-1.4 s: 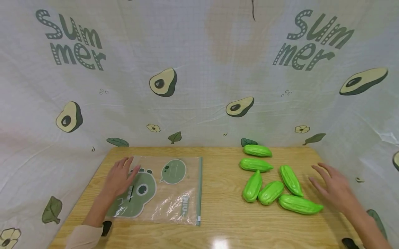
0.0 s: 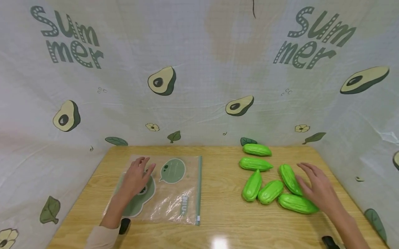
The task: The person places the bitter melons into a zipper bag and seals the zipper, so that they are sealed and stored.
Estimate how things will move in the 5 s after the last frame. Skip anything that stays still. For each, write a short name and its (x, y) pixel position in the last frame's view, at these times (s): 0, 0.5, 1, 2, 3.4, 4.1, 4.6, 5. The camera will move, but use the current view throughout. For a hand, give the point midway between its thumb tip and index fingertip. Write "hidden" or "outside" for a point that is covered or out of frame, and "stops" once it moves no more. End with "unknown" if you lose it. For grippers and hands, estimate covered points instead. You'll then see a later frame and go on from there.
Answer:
left hand: (150, 163) (159, 163) (166, 164) (183, 165) (199, 170) (203, 176) (202, 180) (201, 182)
right hand: (302, 172) (295, 173) (285, 174) (267, 174) (240, 178) (231, 180) (227, 182) (224, 182)

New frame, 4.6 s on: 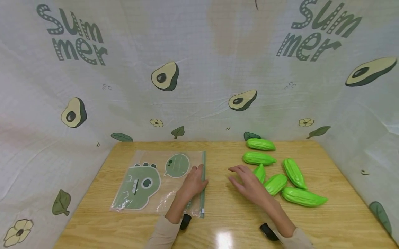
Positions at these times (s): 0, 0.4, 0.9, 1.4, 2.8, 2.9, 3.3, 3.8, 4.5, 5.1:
clear zipper bag with green dinosaur print: (164, 181) (164, 181) (164, 181) (165, 180) (173, 177) stops
left hand: (206, 175) (204, 177) (202, 183) (201, 182) (207, 179) (206, 179) (203, 177) (200, 176) (198, 174) (203, 179)
right hand: (231, 176) (228, 177) (224, 176) (217, 175) (211, 175) (212, 175) (216, 175) stops

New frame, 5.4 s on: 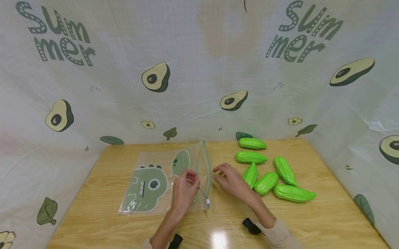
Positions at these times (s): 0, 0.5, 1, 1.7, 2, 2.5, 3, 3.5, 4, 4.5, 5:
green bitter melon: (250, 176) (250, 176) (250, 176) (247, 177) (246, 175) (245, 176) (240, 175) (237, 172) (232, 166) (224, 166) (217, 167)
right hand: (214, 177) (224, 176) (236, 177) (244, 179) (246, 181) (249, 183) (247, 184) (244, 180) (240, 175) (233, 173) (225, 175)

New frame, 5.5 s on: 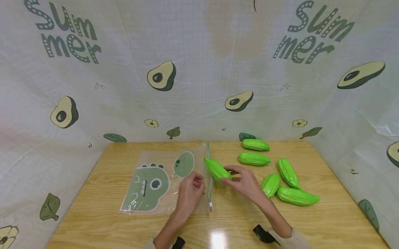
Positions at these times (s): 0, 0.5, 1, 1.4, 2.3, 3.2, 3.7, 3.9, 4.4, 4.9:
green bitter melon: (218, 170) (214, 171) (212, 170) (208, 167) (202, 167) (196, 168) (193, 168) (191, 169) stops
right hand: (224, 176) (219, 175) (216, 173) (214, 172) (209, 172) (205, 174) (202, 174) (202, 175) (203, 176) (209, 177)

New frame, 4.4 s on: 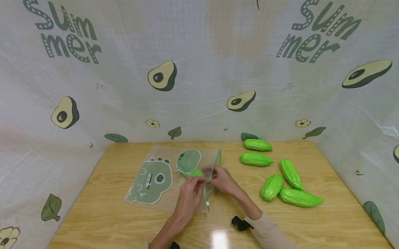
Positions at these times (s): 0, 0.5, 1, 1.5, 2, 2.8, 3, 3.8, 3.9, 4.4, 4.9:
green bitter melon: (271, 187) (271, 187) (271, 187) (271, 187) (271, 187) (271, 187) (271, 187) (271, 186) (271, 186) (268, 182) (264, 180)
right hand: (205, 177) (210, 178) (217, 178) (228, 176) (243, 177) (262, 181) (265, 183) (270, 187) (271, 187) (272, 188) (268, 187)

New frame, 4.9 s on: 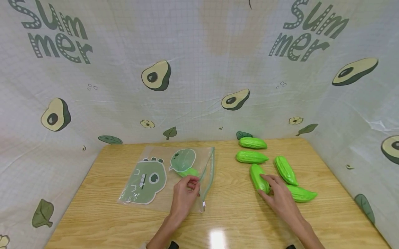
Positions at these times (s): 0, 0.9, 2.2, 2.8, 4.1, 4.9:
green bitter melon: (259, 179) (250, 176) (234, 169) (225, 169) (214, 169) (206, 167)
right hand: (263, 186) (257, 180) (242, 173) (234, 173) (220, 172) (213, 169)

